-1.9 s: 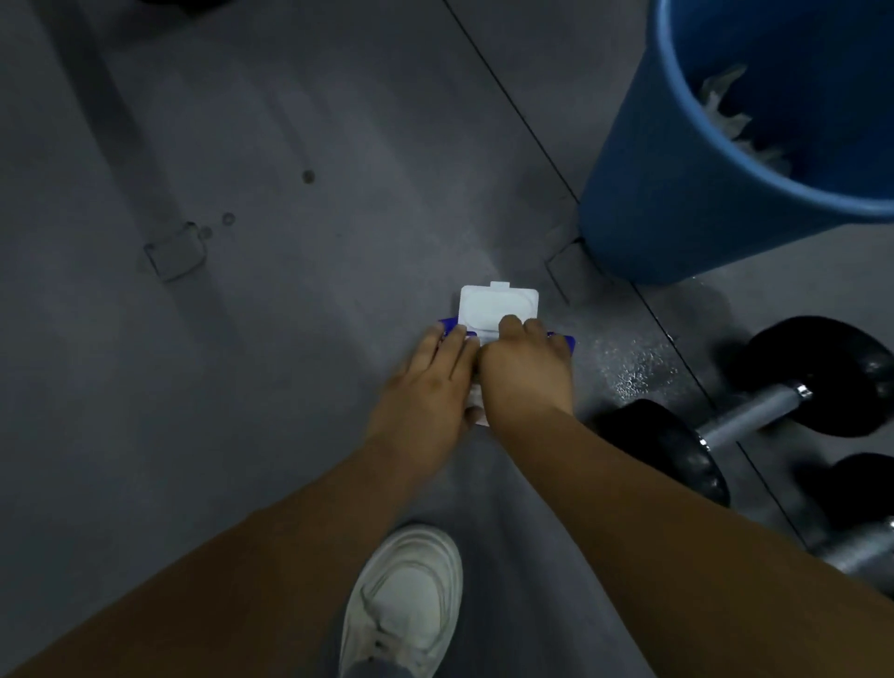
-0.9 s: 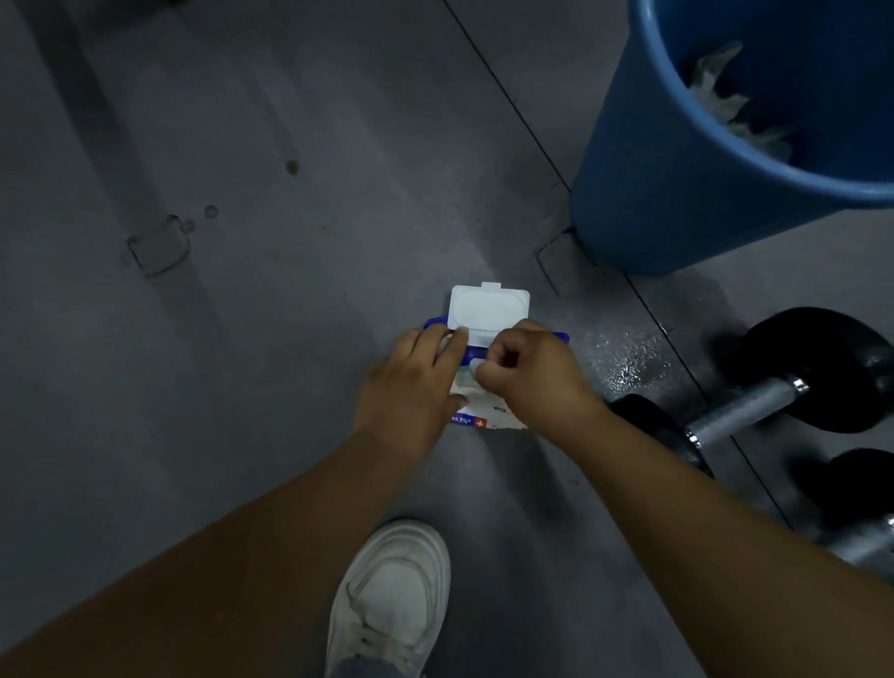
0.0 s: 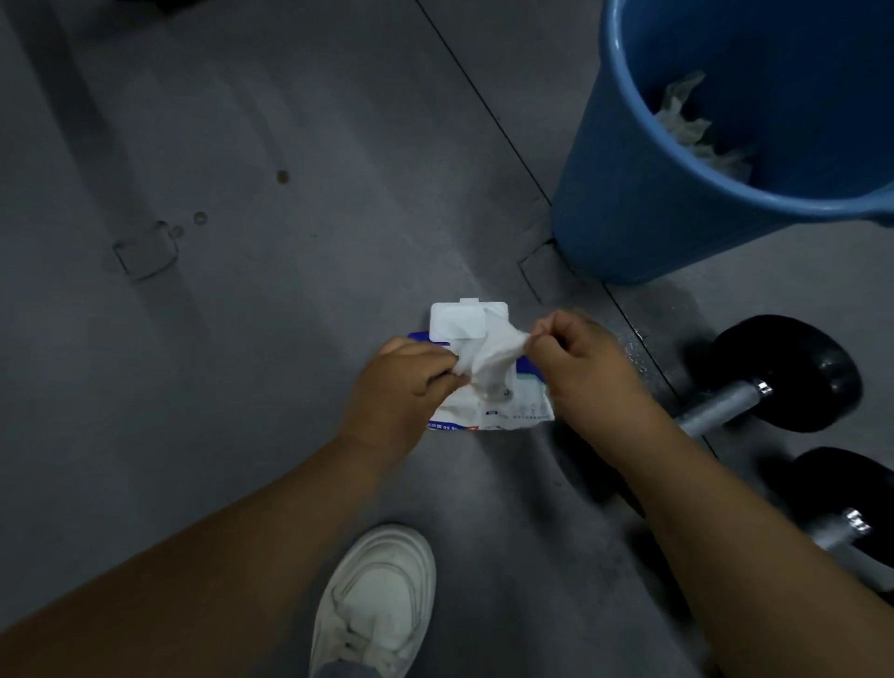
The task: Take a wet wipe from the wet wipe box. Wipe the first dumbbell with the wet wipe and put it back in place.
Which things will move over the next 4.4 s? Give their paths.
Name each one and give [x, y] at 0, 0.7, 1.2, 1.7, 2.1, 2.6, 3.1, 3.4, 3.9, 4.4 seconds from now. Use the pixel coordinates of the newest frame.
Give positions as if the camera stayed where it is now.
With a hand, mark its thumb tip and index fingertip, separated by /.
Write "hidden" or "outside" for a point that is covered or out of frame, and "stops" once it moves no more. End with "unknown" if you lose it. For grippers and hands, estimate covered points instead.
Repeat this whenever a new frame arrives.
white wet wipe: [492, 351] [567, 309] [584, 389] [580, 361] [681, 419] [696, 431] [739, 448] outside hidden outside
black dumbbell with chrome handle: [719, 410] [719, 410] [719, 410] [719, 410] [719, 410] [707, 415] [756, 442] outside hidden outside
left hand: [460, 372]/[444, 390] [464, 409]/[469, 396] [560, 340]/[559, 338] [550, 332]/[562, 356] [665, 322]/[632, 356] [699, 532]/[618, 390] [697, 555]/[661, 385] outside unknown
right hand: [529, 341]/[529, 358] [594, 282]/[593, 290] [559, 361]/[553, 338] [590, 345]/[572, 352] [709, 388]/[652, 376] [737, 401]/[699, 401] [806, 436]/[745, 412] outside unknown

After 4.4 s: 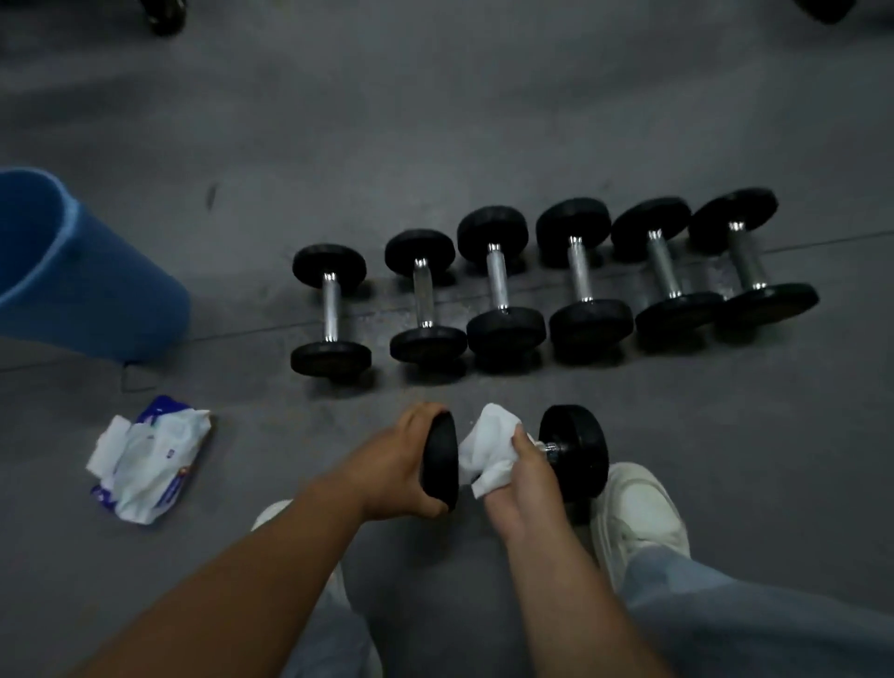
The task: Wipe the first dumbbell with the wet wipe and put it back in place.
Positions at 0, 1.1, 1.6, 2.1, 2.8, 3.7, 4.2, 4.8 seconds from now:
white wet wipe: [489, 447] [466, 457] [450, 444] [451, 434] [459, 421] [451, 429] [453, 416] [451, 458]
black dumbbell with chrome handle: [511, 454] [495, 458] [495, 458] [492, 449] [493, 436] stops
left hand: [445, 505]/[446, 407] [436, 416]/[435, 383] [411, 390]/[412, 375] [435, 479]/[420, 401] [440, 466]/[425, 390] stops
right hand: [512, 427]/[486, 445] [463, 424]/[456, 417] [466, 419]/[454, 420] [447, 485]/[435, 435] [458, 489]/[446, 462] [455, 457]/[447, 417] [457, 461]/[446, 432] [449, 448]/[442, 431]

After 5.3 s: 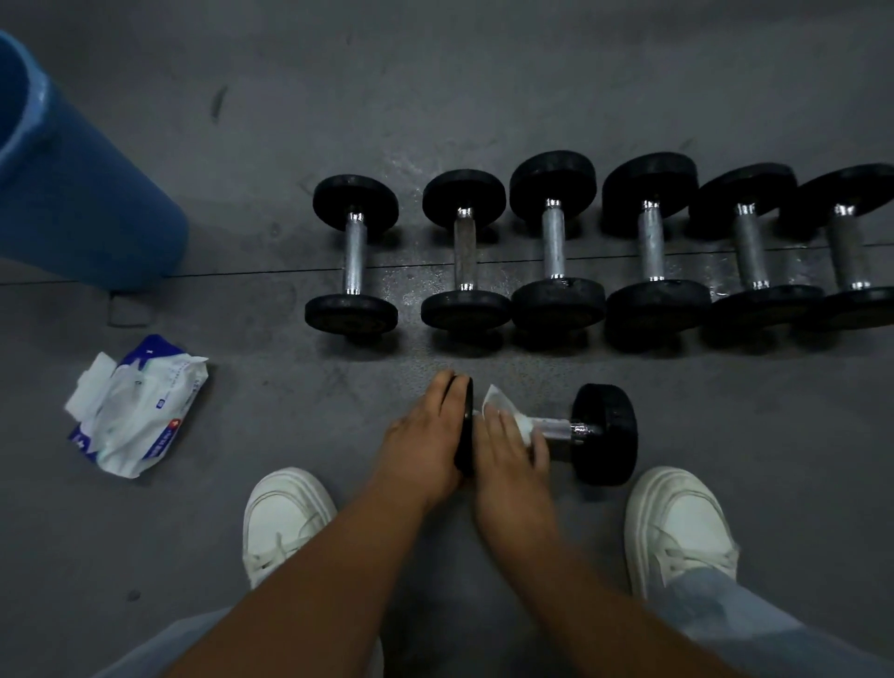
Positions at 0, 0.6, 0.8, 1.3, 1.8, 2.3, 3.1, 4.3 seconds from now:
white wet wipe: [506, 414] [505, 412] [485, 414] [498, 407] [498, 404] [503, 403] [502, 419] [503, 452]
black dumbbell with chrome handle: [539, 429] [542, 430] [540, 431] [539, 430] [540, 430] [542, 428] [544, 440] [544, 478]
left hand: [474, 452]/[464, 366] [472, 456]/[462, 367] [469, 457]/[463, 367] [462, 463]/[463, 367] [477, 450]/[464, 365] [476, 452]/[465, 365] [469, 466]/[460, 380] [455, 485]/[461, 410]
right hand: [485, 473]/[478, 432] [483, 459]/[477, 415] [484, 397]/[493, 368] [520, 409]/[522, 401] [483, 439]/[479, 392] [482, 473]/[479, 412] [483, 492]/[483, 420] [487, 517]/[476, 451]

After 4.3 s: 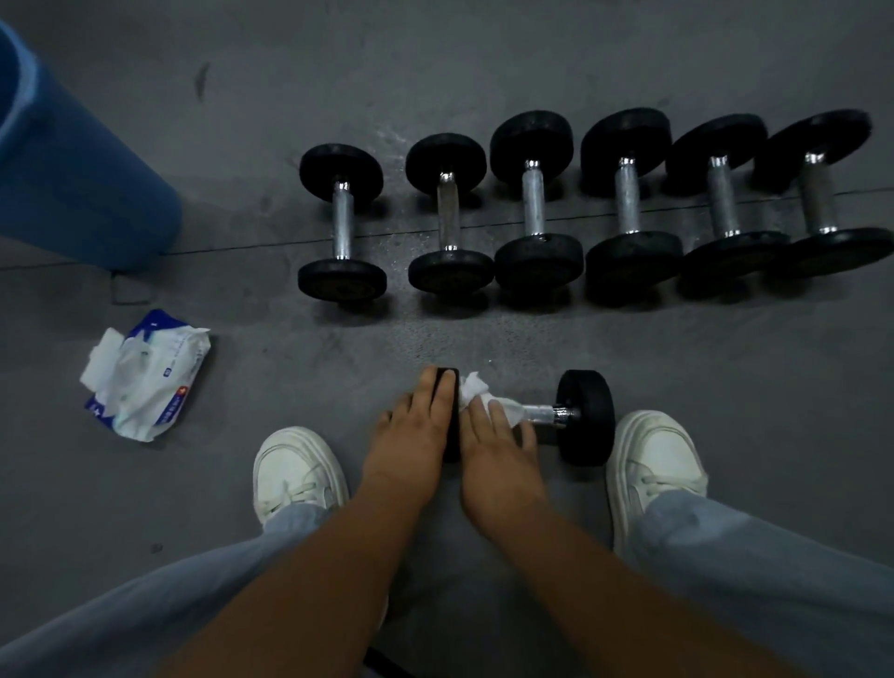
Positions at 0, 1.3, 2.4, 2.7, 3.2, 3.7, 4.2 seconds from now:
white wet wipe: [487, 400] [463, 428] hidden hidden [468, 408] [463, 385] [499, 377]
right hand: [474, 458]/[463, 400] [470, 416]/[465, 408] [467, 411]/[461, 397] [465, 408]/[457, 396] [468, 451]/[473, 402] [470, 405]/[464, 367] [483, 351]/[491, 366]

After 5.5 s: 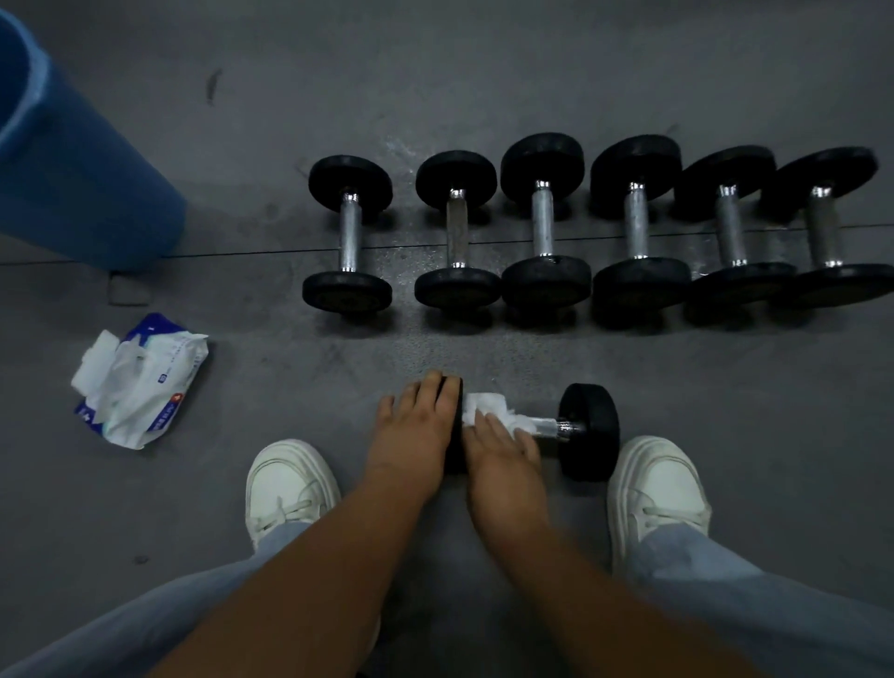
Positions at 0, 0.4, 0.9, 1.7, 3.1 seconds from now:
white wet wipe: [494, 414] [474, 404] [479, 384] [532, 427] [531, 432]
left hand: [451, 441]/[456, 368] [451, 445]/[455, 367] [456, 445]/[455, 363] [450, 466]/[453, 370] [455, 450]/[460, 360]
right hand: [480, 455]/[458, 434] [498, 410]/[485, 405] [466, 420]/[465, 374] [559, 416]/[553, 421] [567, 428]/[557, 434]

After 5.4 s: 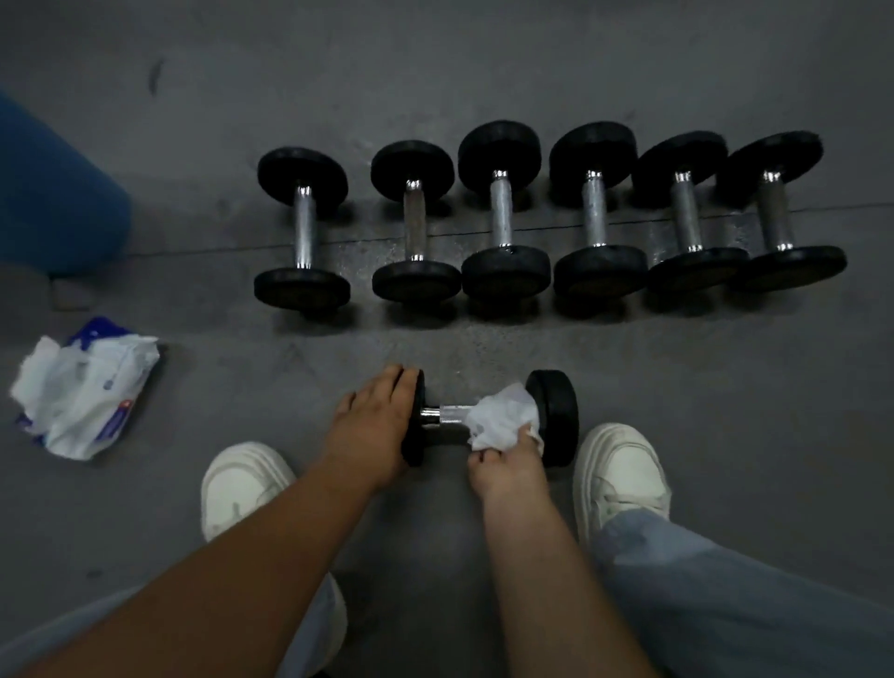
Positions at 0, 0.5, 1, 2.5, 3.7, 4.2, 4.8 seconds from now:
white wet wipe: [503, 418] [500, 411] [502, 417] [497, 428] [458, 393] [454, 447] [454, 478]
black dumbbell with chrome handle: [482, 415] [480, 411] [481, 411] [482, 411] [484, 395] [480, 454] [480, 487]
left hand: [415, 454]/[414, 362] [407, 449]/[412, 357] [406, 453]/[413, 356] [417, 445]/[414, 352] [417, 435]/[416, 355] [431, 511]/[386, 438] [424, 546]/[386, 489]
right hand: [503, 406]/[510, 409] [508, 404]/[496, 406] [495, 423]/[512, 410] [504, 405]/[508, 403] [465, 398]/[460, 363] [467, 462]/[471, 416] [461, 505]/[460, 452]

